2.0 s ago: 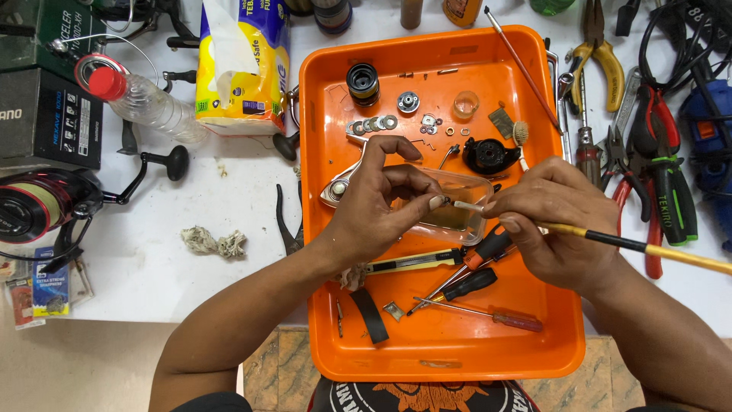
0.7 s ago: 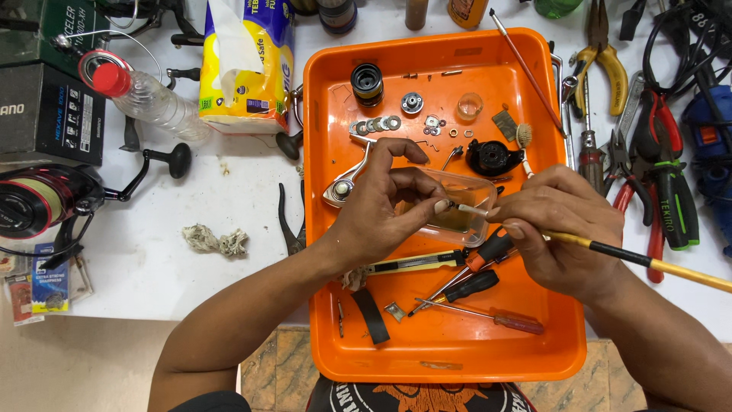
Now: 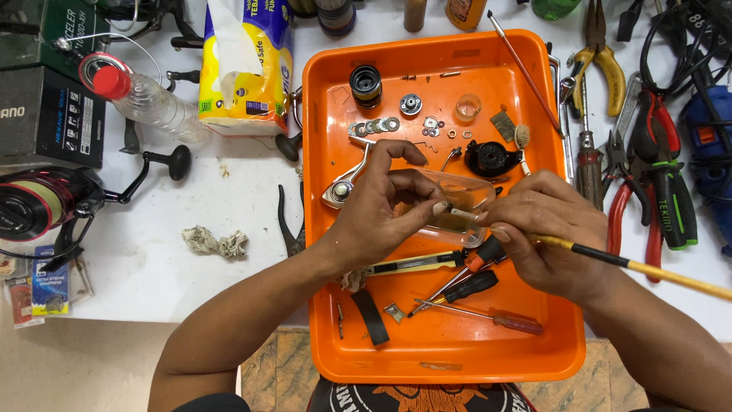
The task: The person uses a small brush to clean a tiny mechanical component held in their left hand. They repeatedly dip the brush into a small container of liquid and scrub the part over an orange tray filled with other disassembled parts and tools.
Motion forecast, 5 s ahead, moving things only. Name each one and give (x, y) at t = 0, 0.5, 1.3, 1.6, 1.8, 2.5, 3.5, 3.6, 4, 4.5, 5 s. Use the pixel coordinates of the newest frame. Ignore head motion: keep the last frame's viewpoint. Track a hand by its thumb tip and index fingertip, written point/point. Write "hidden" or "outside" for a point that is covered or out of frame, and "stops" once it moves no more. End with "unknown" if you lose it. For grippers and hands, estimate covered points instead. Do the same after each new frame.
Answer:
thin yellow paintbrush with black band: (588, 252) (596, 237) (593, 243) (591, 248) (591, 251) (592, 248) (590, 242) (591, 244) (580, 238) (594, 221) (590, 228)
right hand: (496, 224)/(489, 221) (508, 221)/(495, 215) (506, 227)/(493, 216) (501, 230)/(490, 218) (498, 231)/(490, 221) (504, 231)/(491, 218) (503, 227)/(491, 217) (501, 228)/(491, 220) (454, 211)/(455, 203) (507, 211)/(491, 203) (500, 216)/(485, 207)

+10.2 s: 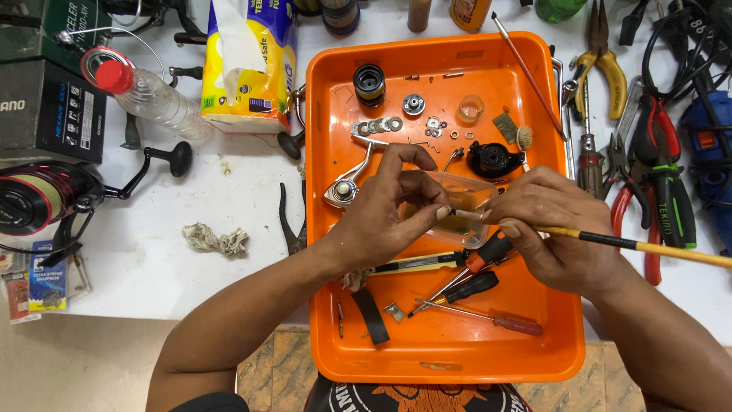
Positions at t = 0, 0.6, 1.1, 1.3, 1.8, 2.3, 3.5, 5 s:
thin yellow paintbrush with black band: (591, 237) (605, 229) (598, 238) (599, 234) (598, 231) (600, 227) (595, 244) (599, 225)

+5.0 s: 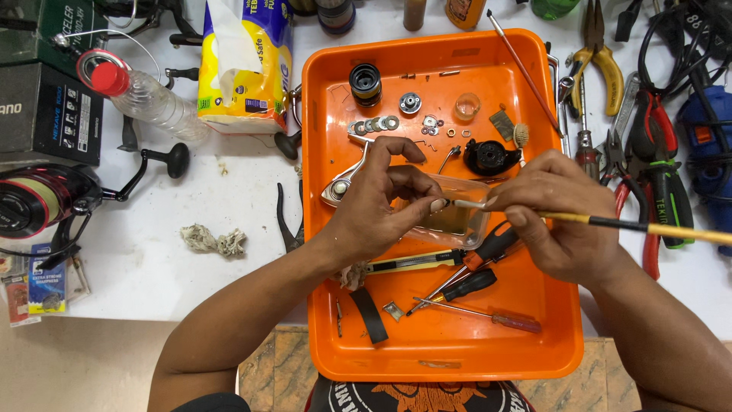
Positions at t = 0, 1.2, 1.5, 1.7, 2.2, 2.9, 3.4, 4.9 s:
thin yellow paintbrush with black band: (594, 221) (590, 229) (592, 229) (590, 230) (589, 230) (588, 230) (589, 231) (590, 238)

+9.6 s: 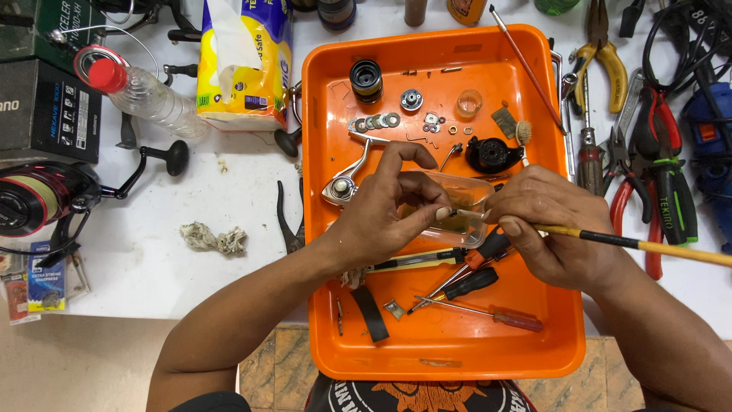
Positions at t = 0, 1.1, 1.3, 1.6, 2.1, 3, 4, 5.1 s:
thin yellow paintbrush with black band: (592, 236) (592, 227) (593, 228) (596, 219) (608, 221) (539, 279) (606, 248) (559, 284)
left hand: (445, 210)/(430, 170) (444, 208)/(430, 169) (444, 209)/(431, 170) (445, 208)/(430, 168) (441, 210)/(423, 167) (448, 219)/(435, 172) (445, 210)/(430, 163) (449, 219)/(441, 189)
right hand: (506, 220)/(489, 217) (508, 216)/(487, 216) (508, 214)/(489, 213) (509, 215)/(490, 215) (525, 206)/(501, 197) (462, 219)/(472, 205) (520, 230)/(487, 218) (468, 227)/(470, 207)

